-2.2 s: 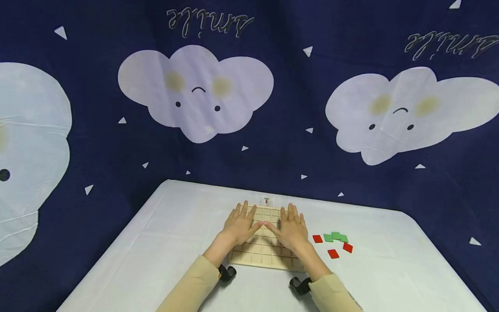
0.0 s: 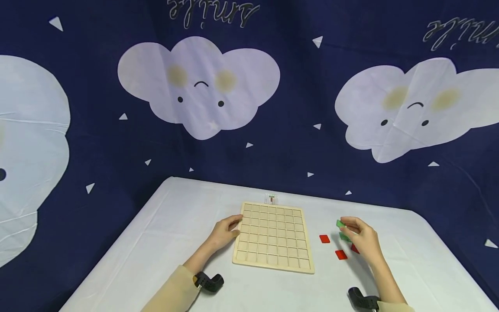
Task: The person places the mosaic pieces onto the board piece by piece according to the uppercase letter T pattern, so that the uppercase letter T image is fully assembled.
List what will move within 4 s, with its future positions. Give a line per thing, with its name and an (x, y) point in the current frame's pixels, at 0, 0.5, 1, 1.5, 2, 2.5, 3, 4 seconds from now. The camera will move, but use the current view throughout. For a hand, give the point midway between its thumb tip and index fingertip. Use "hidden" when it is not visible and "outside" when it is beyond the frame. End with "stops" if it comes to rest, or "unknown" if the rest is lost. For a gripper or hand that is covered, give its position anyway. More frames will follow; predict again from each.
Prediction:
green square mosaic tile: (340, 224) (303, 203) (275, 200) (265, 210) (263, 214) stops
right hand: (341, 223) (306, 202) (278, 198) (266, 209) (263, 214) (263, 213) (264, 201) (349, 225)

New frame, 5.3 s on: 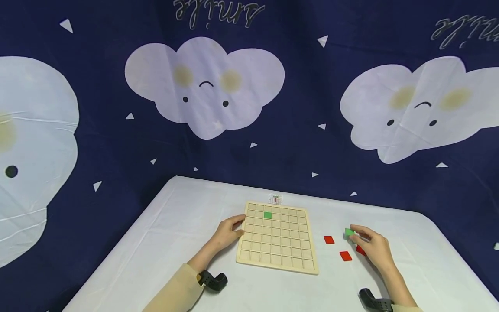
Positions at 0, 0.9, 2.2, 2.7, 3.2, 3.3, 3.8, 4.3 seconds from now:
green square mosaic tile: (349, 232) (297, 203) (276, 215) stops
right hand: (352, 231) (299, 202) (277, 215) (278, 213) (301, 205) (313, 206) (350, 226) (349, 234)

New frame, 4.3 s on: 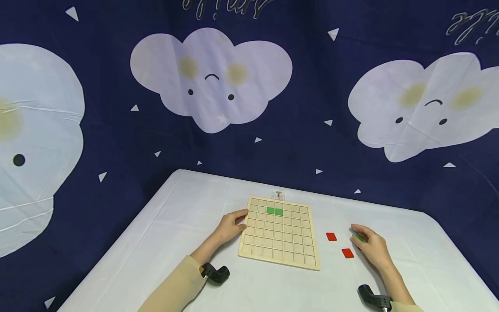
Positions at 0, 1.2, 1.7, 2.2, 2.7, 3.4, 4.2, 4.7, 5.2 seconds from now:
green square mosaic tile: (359, 237) (362, 239) (361, 240) (358, 238) (357, 221) (305, 200) (287, 211) stops
right hand: (353, 232) (354, 235) (352, 233) (358, 238) (357, 221) (307, 199) (288, 208) (286, 211) (292, 201)

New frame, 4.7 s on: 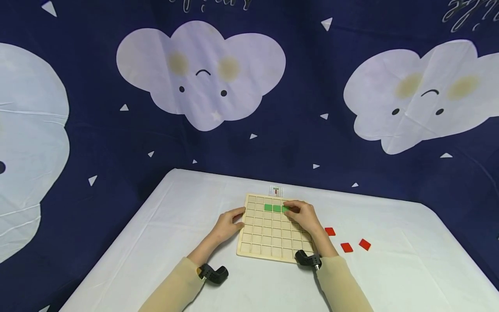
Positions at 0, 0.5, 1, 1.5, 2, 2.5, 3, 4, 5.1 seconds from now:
red square mosaic tile: (365, 244) (365, 244) (365, 244) (365, 244) (365, 244) (365, 243) (370, 221) (290, 198) (277, 215)
right hand: (285, 209) (291, 198) (348, 199) (371, 230) (366, 239) (366, 241) (371, 222) (292, 198) (278, 215)

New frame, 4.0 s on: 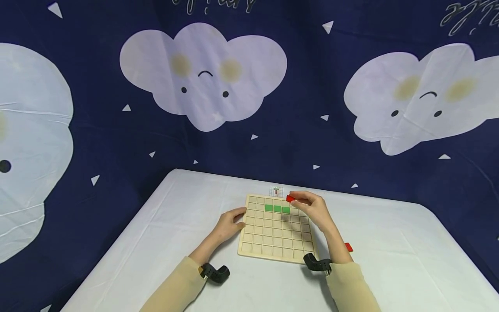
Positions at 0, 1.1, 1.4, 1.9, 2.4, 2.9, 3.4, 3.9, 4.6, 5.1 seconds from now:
red square mosaic tile: (291, 198) (278, 215) stops
red square mosaic tile: (330, 231) (330, 231) (330, 231) (330, 231) (330, 231) (330, 231) (330, 231) (329, 232) (316, 200) (293, 202)
right hand: (292, 198) (278, 215) (278, 215) (279, 212) (310, 202) (335, 222) (333, 230) (333, 231) (322, 200) (298, 202)

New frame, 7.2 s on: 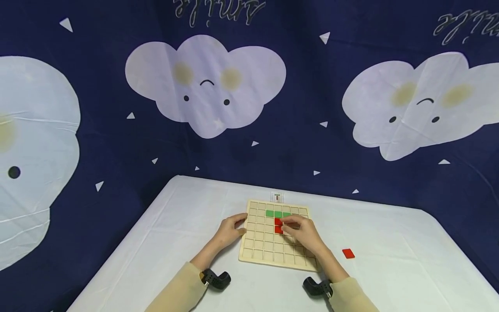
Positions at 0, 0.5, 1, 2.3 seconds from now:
red square mosaic tile: (349, 253) (349, 253) (349, 253) (310, 217)
right hand: (283, 224) (334, 222) (353, 249) (313, 217)

